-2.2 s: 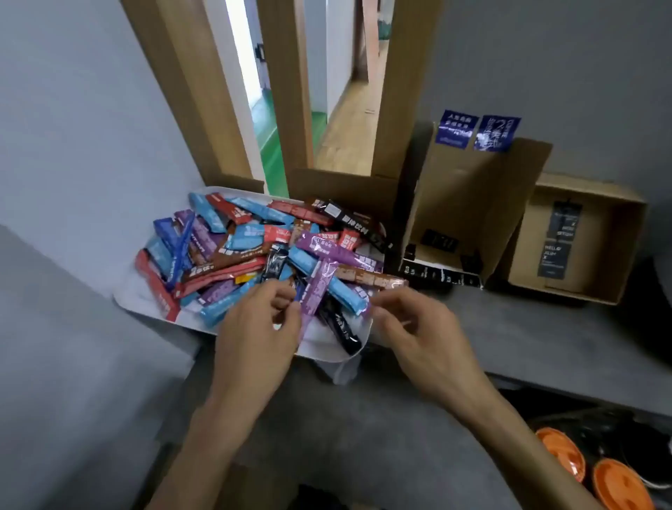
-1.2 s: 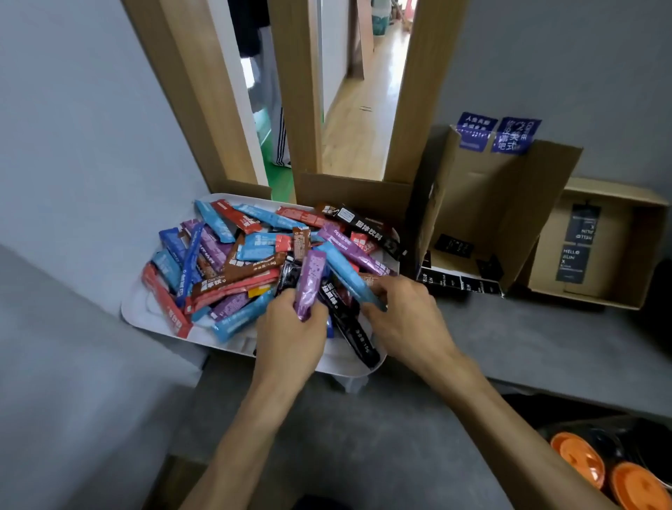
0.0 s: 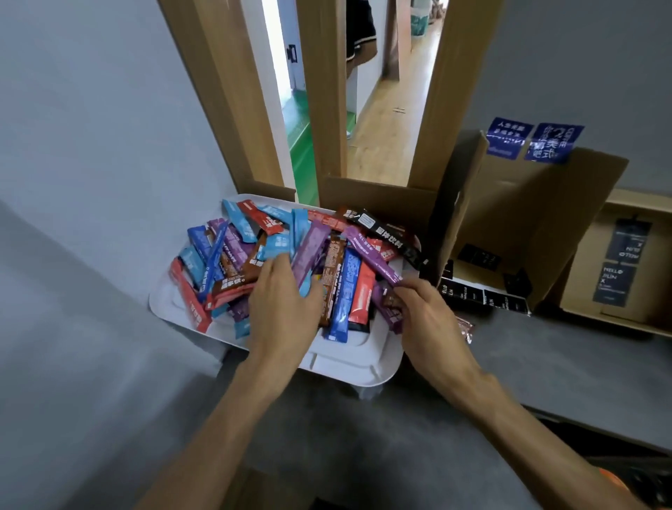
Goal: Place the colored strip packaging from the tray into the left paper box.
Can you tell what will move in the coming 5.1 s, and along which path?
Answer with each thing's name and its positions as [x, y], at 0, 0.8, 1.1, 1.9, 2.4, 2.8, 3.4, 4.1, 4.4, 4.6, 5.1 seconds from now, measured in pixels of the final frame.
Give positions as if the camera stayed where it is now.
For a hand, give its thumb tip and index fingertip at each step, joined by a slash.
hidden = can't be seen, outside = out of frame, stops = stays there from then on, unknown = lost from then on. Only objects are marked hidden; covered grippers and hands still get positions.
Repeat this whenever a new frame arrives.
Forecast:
purple stick packet: [309, 250] [273, 225] [297, 221] [311, 254] [321, 238] [322, 229] [337, 218] [345, 190] [341, 186] [333, 202] [324, 211]
light blue stick packet: [301, 247] [284, 215] [312, 218] [328, 254] [336, 236] [337, 227] [355, 217] [363, 190] [359, 183] [351, 200] [341, 209]
purple stick packet: [373, 256] [376, 243] [511, 205] [487, 206] [474, 205] stops
brown stick packet: [430, 315] [382, 240] [523, 204] [481, 203] [501, 229] [489, 215] stops
dark blue stick packet: [344, 294] [327, 250] [354, 261] [394, 290] [386, 276] [381, 266] [403, 246] [417, 262] [528, 224] [494, 216] [508, 217]
brown stick packet: [332, 279] hidden hidden hidden hidden hidden [374, 209] [386, 191] [385, 203] [376, 218] [368, 223]
left hand: [319, 272]/[297, 258] [314, 240]/[300, 220] [340, 248]/[333, 233] [364, 272]/[333, 247] [369, 259]/[347, 234] [369, 258]/[358, 240] [396, 246]/[378, 228] [409, 212]/[389, 203] [404, 200]/[384, 196] [393, 214]/[371, 207] [382, 228]/[367, 223]
right hand: [405, 318]/[392, 289] [388, 275]/[390, 254] [496, 241]/[517, 223] [473, 226]/[481, 221] [477, 247]/[495, 228] [491, 230]/[498, 219] [431, 268]/[430, 265] [402, 319]/[425, 290] [494, 255]/[502, 245] [494, 256]/[520, 235] [525, 185]/[518, 170]

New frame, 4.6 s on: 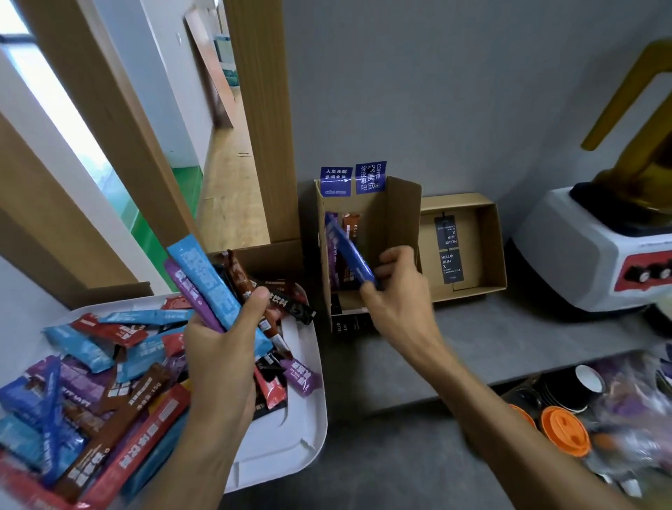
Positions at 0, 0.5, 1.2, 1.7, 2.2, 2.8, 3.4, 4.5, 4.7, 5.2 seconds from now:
purple stick packet: [193, 295] [185, 310] [183, 313] [204, 307] [225, 303] [198, 324] [192, 323] [202, 305] [202, 311] [200, 311]
light blue stick packet: [212, 288] [205, 302] [204, 307] [225, 299] [245, 293] [219, 314] [213, 314] [221, 302] [223, 308] [221, 308]
brown stick packet: [248, 294] [231, 304] [228, 301] [256, 317] [317, 302] [377, 238] [378, 228] [383, 240] stops
black stick packet: hidden hidden hidden hidden hidden hidden [233, 314] [361, 240] [335, 246] [334, 248]
black stick packet: hidden hidden hidden hidden hidden hidden hidden hidden [257, 355] [272, 349]
left hand: [262, 287]/[238, 283] [256, 306]/[240, 301] [252, 310]/[238, 314] [281, 316]/[267, 303] [292, 309]/[276, 298] [266, 311]/[267, 322] [258, 326]/[257, 324] [258, 306]/[257, 294] [257, 311]/[256, 302] [262, 310]/[256, 315]
right hand: [365, 284]/[377, 259] [364, 216]/[354, 206] [355, 211]/[348, 194] [343, 218]/[345, 213] [329, 339]/[322, 328] [349, 274]/[360, 261] [371, 262]/[375, 239] [351, 280]/[354, 278] [336, 275]/[340, 270] [338, 270]/[343, 265]

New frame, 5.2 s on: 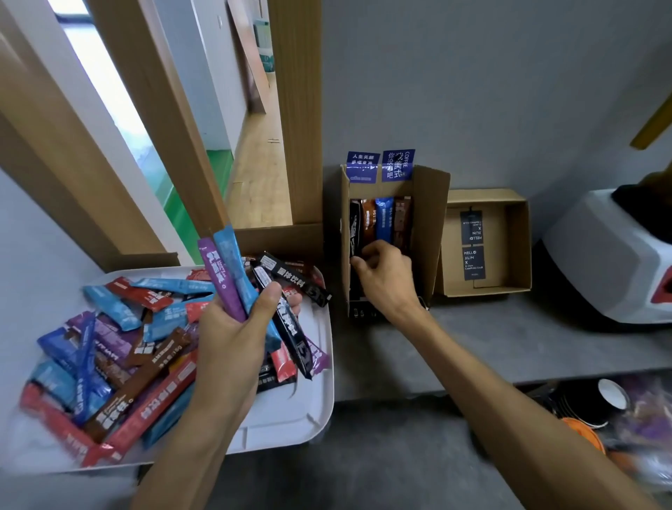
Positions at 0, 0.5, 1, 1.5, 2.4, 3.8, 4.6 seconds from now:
purple stick packet: [222, 279] [256, 266] [247, 284] [235, 282] [330, 248] [386, 208] [400, 211]
light blue stick packet: [240, 279] [286, 273] [265, 283] [268, 297] [363, 276] hidden [382, 212]
black stick packet: [286, 321] [319, 302] [373, 233] [364, 236] [370, 226] hidden hidden
left hand: [279, 283]/[273, 289] [315, 275]/[303, 264] [295, 289]/[293, 287] [266, 277]/[280, 283] [366, 264]/[357, 251] [394, 216]/[393, 218] [392, 264]/[407, 206]
right hand: [357, 256]/[362, 252] [323, 330]/[322, 328] [375, 256]/[378, 241] [365, 257]/[369, 258] [368, 322]/[366, 310] [426, 295]/[420, 284] [426, 296]/[420, 287]

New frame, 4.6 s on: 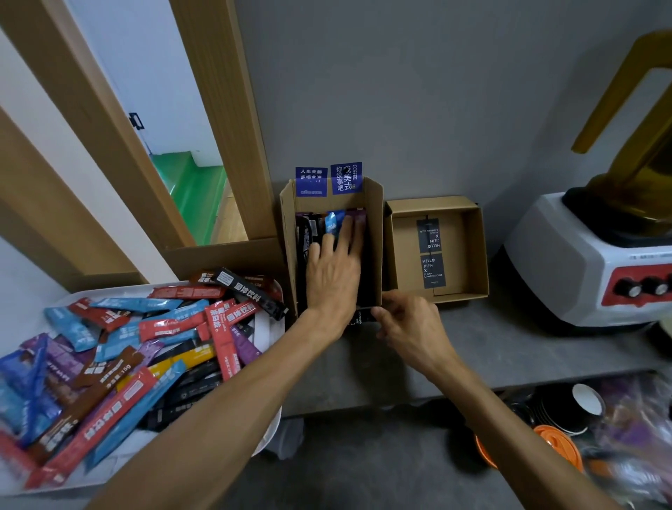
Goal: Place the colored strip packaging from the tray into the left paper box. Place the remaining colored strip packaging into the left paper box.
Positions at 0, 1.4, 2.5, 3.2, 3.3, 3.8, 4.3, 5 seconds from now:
purple stick packet: [355, 223] [358, 238] [358, 238] [358, 238] [358, 238] [358, 238] [358, 238] hidden
red stick packet: [224, 340] [233, 329] [193, 294] [319, 258] [305, 258] [300, 253] [301, 249] [301, 258]
purple stick packet: hidden [250, 368] [180, 348] [176, 308] [186, 308] [207, 320] [221, 320] [338, 249]
dark blue stick packet: hidden hidden [148, 337] hidden hidden hidden [193, 306] [229, 314]
purple stick packet: hidden [81, 345] [147, 300] [151, 294] [158, 291] [180, 307] [180, 299] [211, 284]
brown stick packet: hidden hidden [124, 276] [119, 277] [125, 278] [149, 290] [150, 280] [183, 264]
light blue stick packet: [136, 413] [56, 360] [126, 324] [132, 313] [141, 314] [165, 329] [172, 324] [204, 313]
red stick packet: [97, 425] [22, 370] [92, 328] [109, 321] [118, 322] [146, 335] [149, 326] [179, 315]
left hand: [347, 276]/[356, 218] [69, 387]/[18, 356] [174, 318]/[157, 302] [182, 302]/[150, 307] [190, 304]/[154, 301] [207, 316]/[171, 312] [215, 311]/[181, 304] [248, 304]/[226, 293]
right hand: [376, 307]/[373, 298] [240, 343]/[245, 338] [187, 324]/[187, 326] [314, 271]/[315, 266] [306, 269]/[309, 261] [302, 266]/[302, 261] [303, 271]/[300, 265] [323, 276]/[321, 271]

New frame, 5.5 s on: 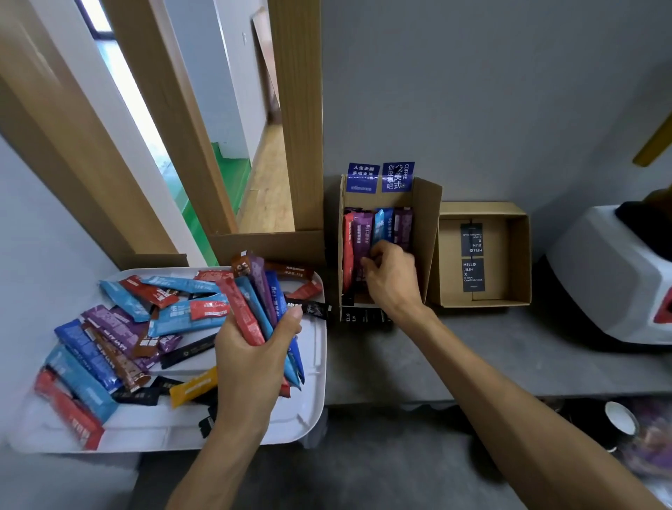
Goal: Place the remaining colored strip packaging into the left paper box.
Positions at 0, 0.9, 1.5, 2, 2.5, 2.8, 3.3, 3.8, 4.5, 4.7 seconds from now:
dark blue stick packet: [284, 315] [291, 312] [374, 240] stops
purple stick packet: [262, 288] [262, 279] [268, 297] [268, 295] [273, 296] [309, 298] [387, 233] [392, 238] stops
brown stick packet: [243, 266] [242, 260] hidden hidden hidden [292, 293] [305, 322] [294, 330] [316, 292] [340, 286]
light blue stick packet: [258, 314] [256, 311] [271, 323] [258, 320] [263, 320] [284, 319] [289, 316] [271, 315] [291, 279] [316, 277]
red stick packet: [243, 312] [239, 305] [247, 309] [238, 304] [244, 306] [269, 301] [277, 306] [261, 306] [279, 282] [302, 279]
left hand: [296, 309]/[272, 298] [292, 303]/[271, 290] [292, 301]/[280, 293] [282, 296]/[259, 283] [285, 299]/[264, 286] [317, 305]/[300, 290] [320, 303]/[317, 307] [297, 300]/[297, 305] [310, 272]/[313, 259] [338, 273]/[336, 263]
right hand: [367, 259]/[367, 253] [362, 260]/[361, 262] [374, 268]/[377, 260] [374, 259]/[389, 239] [376, 258]/[381, 255] [329, 326]/[324, 319] [382, 271]/[394, 257] [384, 273]/[389, 264] [336, 327]/[333, 324] [348, 325]/[348, 323]

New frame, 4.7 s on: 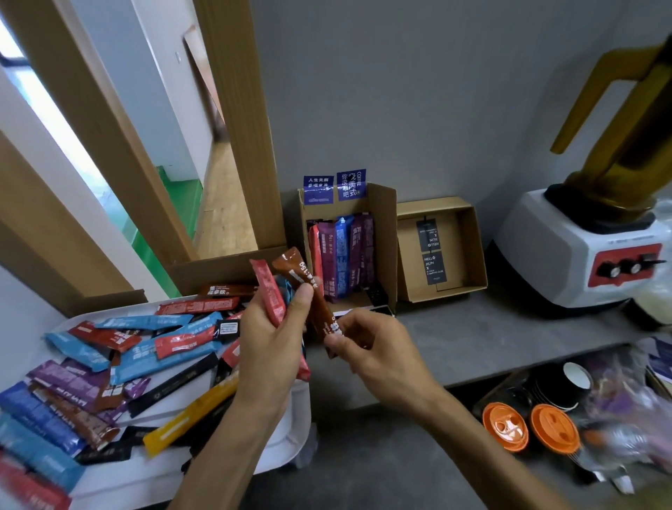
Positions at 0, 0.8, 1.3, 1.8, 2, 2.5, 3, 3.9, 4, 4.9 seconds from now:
brown stick packet: [311, 299] hidden hidden [370, 244] stops
light blue stick packet: [286, 294] [372, 229] [366, 244] [337, 267] [323, 254] [318, 254] [322, 254] [331, 245] hidden hidden
red stick packet: [272, 298] [360, 220] [354, 238] [235, 279] [234, 293] [242, 318] [266, 302] [329, 278] [340, 274] [322, 234]
left hand: [307, 286]/[304, 276] [365, 246]/[359, 229] [378, 239]/[375, 233] [262, 251]/[275, 257] [244, 264]/[267, 293] [235, 297]/[250, 295] [264, 292]/[264, 290] [344, 288]/[343, 278] [357, 286]/[356, 276] [346, 276]/[359, 226]
right hand: [324, 335]/[324, 334] [392, 295]/[397, 293] [394, 292]/[400, 290] [336, 303]/[344, 297] [323, 282]/[335, 279] [328, 275]/[334, 272] [325, 280]/[330, 273] [353, 316]/[348, 316] [362, 313]/[359, 310] [389, 294]/[392, 288]

